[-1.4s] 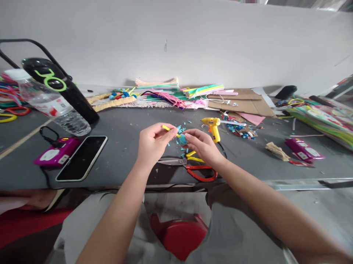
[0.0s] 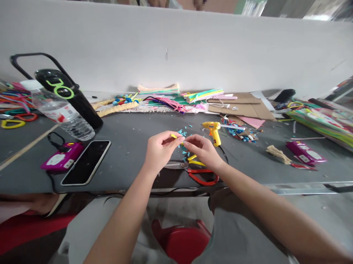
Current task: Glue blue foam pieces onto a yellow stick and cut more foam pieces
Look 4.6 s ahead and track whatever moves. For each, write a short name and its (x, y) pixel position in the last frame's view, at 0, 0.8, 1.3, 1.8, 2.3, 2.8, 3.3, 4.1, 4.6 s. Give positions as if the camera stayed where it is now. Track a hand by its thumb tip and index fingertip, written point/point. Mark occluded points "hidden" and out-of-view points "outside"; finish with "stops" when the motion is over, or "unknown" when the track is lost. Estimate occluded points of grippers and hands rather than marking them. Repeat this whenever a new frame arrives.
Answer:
yellow stick with blue tufted head: (180, 140) (177, 139) (175, 138) (172, 136) (181, 144) (185, 140) (185, 142) (158, 122) (146, 123)
left hand: (184, 139)/(182, 139) (178, 136)/(177, 136) (177, 135)/(175, 132) (167, 136)/(165, 129) (175, 139)/(173, 133) (182, 144)/(181, 136) (179, 145)/(183, 141) (150, 129)/(151, 131) (142, 128)/(143, 129)
right hand: (184, 144)/(184, 144) (194, 133)/(197, 145) (196, 133)/(197, 146) (189, 143)/(185, 141) (183, 153)/(182, 135) (183, 148)/(182, 136) (183, 150)/(182, 137) (196, 139)/(199, 145) (194, 152)/(196, 152)

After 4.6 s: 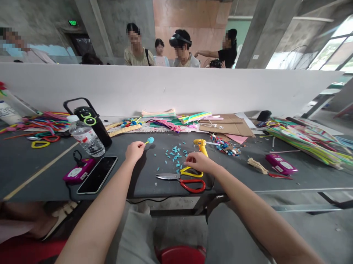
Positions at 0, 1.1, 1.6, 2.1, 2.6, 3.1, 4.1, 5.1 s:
yellow stick with blue tufted head: (148, 142) (144, 139) (136, 136) (123, 123) stops
left hand: (144, 146)/(145, 146) (140, 142)/(140, 142) (132, 140)/(132, 140) (134, 123)/(134, 125) (159, 130)/(160, 131) (170, 157)/(173, 159) (173, 163)/(177, 164) (174, 165)/(177, 167)
right hand: (185, 164)/(188, 165) (191, 185)/(191, 174) (191, 185)/(190, 175) (192, 183)/(187, 176) (190, 185)/(187, 174) (185, 174)/(186, 169) (179, 164)/(185, 169) (180, 164)/(181, 169)

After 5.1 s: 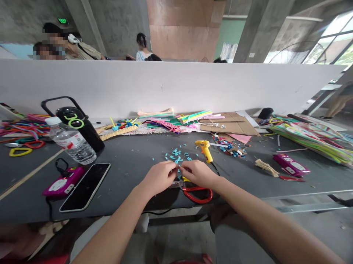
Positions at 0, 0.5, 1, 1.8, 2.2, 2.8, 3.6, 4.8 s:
red and yellow handled scissors: (184, 186) (184, 186) (184, 186) (184, 186) (184, 186) (184, 186) (189, 186) (185, 175)
left hand: (176, 171)/(180, 173) (175, 171)/(177, 176) (174, 174)/(175, 179) (178, 178)/(178, 184) (174, 169)/(174, 172) (162, 168)/(161, 165) (154, 159)/(153, 159) (140, 146)/(141, 145)
right hand: (182, 170)/(184, 175) (181, 169)/(184, 175) (181, 174)/(186, 178) (185, 178)/(192, 183) (201, 180)/(208, 181) (196, 171)/(197, 171) (205, 195)/(202, 186) (188, 182)/(190, 177)

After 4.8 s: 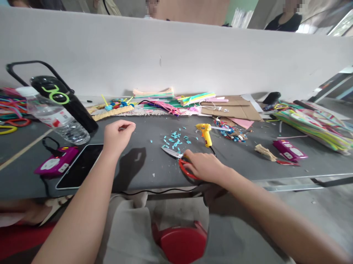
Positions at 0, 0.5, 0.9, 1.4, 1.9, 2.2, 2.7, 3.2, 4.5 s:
red and yellow handled scissors: (183, 158) (177, 152) (172, 149) (179, 158) (205, 161) (205, 150) (218, 157) (191, 142) (202, 151)
pile of small blue clippings: (176, 139) (183, 132) (184, 132) (186, 130) (186, 130) (188, 131) (188, 131) (184, 129) (183, 128)
left hand: (135, 127)/(135, 126) (135, 126)/(135, 125) (136, 125)/(137, 125) (135, 126)/(136, 125) (138, 126)/(140, 126) (140, 127)/(141, 127) (143, 127)/(144, 128) (146, 129)/(148, 130) (150, 132)/(152, 133)
right hand: (186, 164)/(187, 159) (180, 158)/(180, 151) (171, 153)/(174, 150) (185, 165)/(179, 157) (212, 168)/(208, 164) (204, 155)/(206, 153) (217, 164)/(221, 165) (190, 148)/(194, 146) (203, 156)/(207, 154)

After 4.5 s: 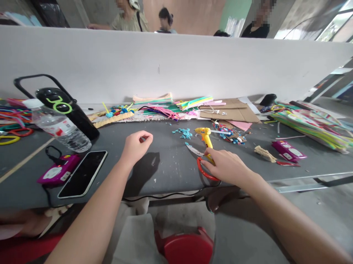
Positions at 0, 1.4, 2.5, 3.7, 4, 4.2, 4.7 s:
red and yellow handled scissors: (202, 155) (198, 149) (210, 160) (209, 162) (209, 162) (208, 163) (211, 158)
pile of small blue clippings: (184, 133) (184, 133) (180, 123) (176, 120) (175, 122) (175, 122) (174, 126)
left hand: (151, 138)/(153, 139) (166, 146)/(166, 149) (181, 133)/(183, 125) (183, 127)/(183, 124) (185, 134)/(190, 130) (184, 130)/(187, 127) (183, 142)/(191, 141)
right hand: (204, 160)/(207, 158) (200, 154)/(201, 150) (218, 163)/(214, 159) (219, 166)/(212, 159) (218, 166)/(212, 159) (217, 167)/(211, 160) (220, 163)/(216, 157)

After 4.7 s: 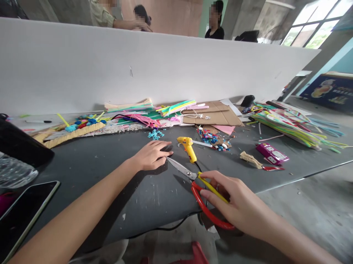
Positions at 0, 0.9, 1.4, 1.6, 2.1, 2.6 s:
red and yellow handled scissors: (196, 178) (162, 169) (161, 172) stops
bundle of yellow, green and pastel pipe cleaners: (178, 107) (178, 107) (178, 107) (178, 109) (170, 102) (145, 102)
left hand: (164, 159)/(174, 155) (144, 117)/(143, 124) (89, 101)/(102, 104) (86, 103)/(99, 106) (121, 116)/(126, 120) (127, 117)/(143, 121)
right hand: (204, 191)/(199, 180) (173, 180)/(166, 176) (168, 119)/(163, 109) (169, 121)/(165, 112) (166, 103)/(167, 103) (143, 104)/(142, 104)

